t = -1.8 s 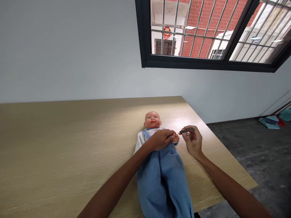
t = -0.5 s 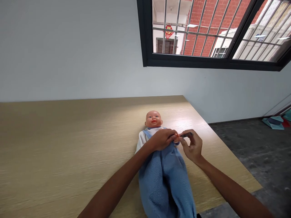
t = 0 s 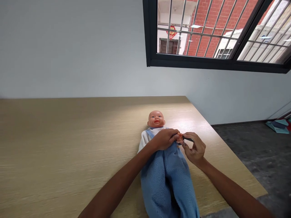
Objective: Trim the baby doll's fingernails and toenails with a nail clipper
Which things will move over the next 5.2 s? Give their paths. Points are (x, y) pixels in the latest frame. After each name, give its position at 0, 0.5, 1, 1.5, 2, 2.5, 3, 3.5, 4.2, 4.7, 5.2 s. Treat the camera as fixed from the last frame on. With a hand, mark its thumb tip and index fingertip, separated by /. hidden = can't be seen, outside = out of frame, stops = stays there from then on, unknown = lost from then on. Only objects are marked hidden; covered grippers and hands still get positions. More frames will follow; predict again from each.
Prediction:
baby doll in blue overalls: (165, 160) (164, 159) (165, 163) (165, 163) (165, 162) (165, 162) (165, 162) (165, 162) (165, 162) (165, 162) (163, 154)
metal nail clipper: (187, 139) (186, 138) (188, 139) (182, 141) (180, 142) (185, 140) (189, 137) (188, 137) (191, 134) (181, 140) (179, 150)
left hand: (179, 136)/(178, 140) (179, 137)/(179, 140) (179, 135)/(178, 139) (180, 135)/(179, 138) (180, 137)/(180, 139) (180, 138)/(179, 140) (178, 133)/(177, 137) (178, 133)/(177, 137) (180, 144)/(179, 145) outside outside/(178, 204)
right hand: (182, 141)/(184, 137) (182, 141)/(183, 136) (182, 142)/(186, 136) (178, 143)/(180, 137) (177, 143)/(178, 137) (179, 143)/(181, 136) (183, 141)/(186, 134) (183, 140)/(183, 135) (183, 137)/(185, 133) (177, 144)/(179, 140) (174, 160)/(174, 151)

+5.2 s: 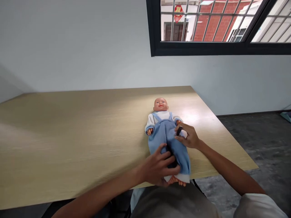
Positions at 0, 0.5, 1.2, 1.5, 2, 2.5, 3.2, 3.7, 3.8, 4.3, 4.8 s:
baby doll in blue overalls: (166, 134) (163, 126) stops
metal nail clipper: (179, 130) (173, 136) (176, 132) (175, 145) (175, 145) (174, 150) (174, 149) (172, 152) (173, 152) (170, 154) (170, 155)
left hand: (173, 182)/(177, 168) (169, 161)/(177, 156) (168, 151)/(167, 139) (167, 149)/(167, 138) stops
right hand: (174, 138)/(175, 132) (170, 143)/(169, 136) (175, 141)/(174, 130) (175, 151)/(173, 140) (174, 150)/(177, 144) (174, 155)/(175, 150) (174, 155)/(176, 146) (173, 155)/(175, 150) (173, 155)/(174, 151) (169, 160)/(171, 155) (171, 159)/(172, 154)

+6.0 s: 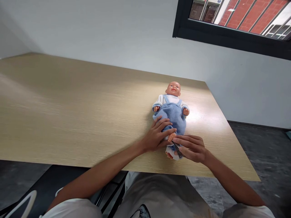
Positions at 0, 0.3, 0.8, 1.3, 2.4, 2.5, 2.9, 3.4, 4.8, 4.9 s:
metal nail clipper: (177, 149) (176, 149) (174, 151) (175, 150) (188, 150) (185, 147) (192, 148) (188, 148) (191, 120) (191, 121)
left hand: (172, 141)/(176, 131) (172, 141)/(175, 131) (172, 141)/(175, 131) (172, 141)/(176, 131) (172, 145)/(177, 134) (171, 153)/(179, 136) (173, 156)/(174, 144) (174, 155)/(173, 149) (174, 147)/(179, 134) (174, 147)/(180, 134)
right hand: (176, 153)/(180, 148) (175, 152)/(179, 149) (174, 153)/(175, 151) (176, 152)/(178, 149) (182, 155)/(191, 150) (184, 152)/(190, 146) (188, 154)/(195, 146) (185, 154)/(192, 145) (187, 126)/(191, 117) (186, 126)/(191, 117)

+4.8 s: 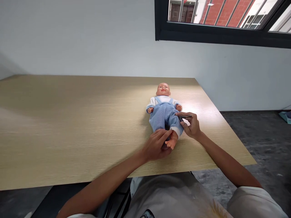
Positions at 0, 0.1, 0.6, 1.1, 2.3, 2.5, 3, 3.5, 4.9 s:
metal nail clipper: (184, 117) (184, 118) (180, 158) (178, 157) (178, 153) (178, 153) (176, 150) (176, 150) (169, 156)
right hand: (181, 123)/(183, 114) (181, 124)/(183, 115) (174, 171)/(185, 152) (176, 166)/(181, 151) (174, 165)/(179, 147) (176, 163)/(177, 148) (173, 158)/(173, 146) (172, 158)/(174, 145) (167, 159)/(169, 151)

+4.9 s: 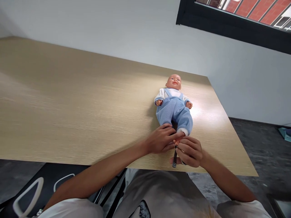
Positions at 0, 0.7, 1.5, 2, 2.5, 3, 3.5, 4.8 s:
metal nail clipper: (176, 155) (171, 157) (186, 138) (181, 137) (174, 132) (174, 130) (187, 126) (187, 125)
left hand: (179, 147)/(184, 135) (178, 146)/(184, 135) (178, 146)/(182, 137) (177, 145)/(177, 140) (176, 145)/(175, 141) (176, 148)/(176, 141) (173, 148)/(183, 144) (162, 138)/(177, 127)
right hand: (172, 157)/(177, 150) (170, 152)/(171, 148) (180, 145)/(186, 132) (177, 141)/(179, 134) (169, 139)/(168, 130) (168, 137)/(168, 125) (181, 131)/(182, 120) (181, 128)/(181, 119)

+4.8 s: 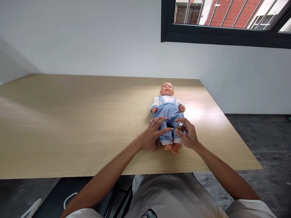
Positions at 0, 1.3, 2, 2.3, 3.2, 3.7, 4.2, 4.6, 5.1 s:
metal nail clipper: (180, 126) (182, 119) (173, 113) (173, 112) (181, 128) (181, 132) (179, 140) stops
left hand: (161, 142)/(172, 130) (165, 147)/(164, 118) (161, 114)/(162, 119) (160, 110)/(162, 113) (174, 139)/(172, 130) stops
right hand: (175, 129)/(175, 122) (180, 122)/(179, 114) (172, 110)/(170, 108) (170, 110)/(169, 107) (183, 137)/(178, 126) (183, 138)/(176, 131) (183, 141)/(175, 138) (181, 143)/(173, 140) (182, 144)/(176, 140)

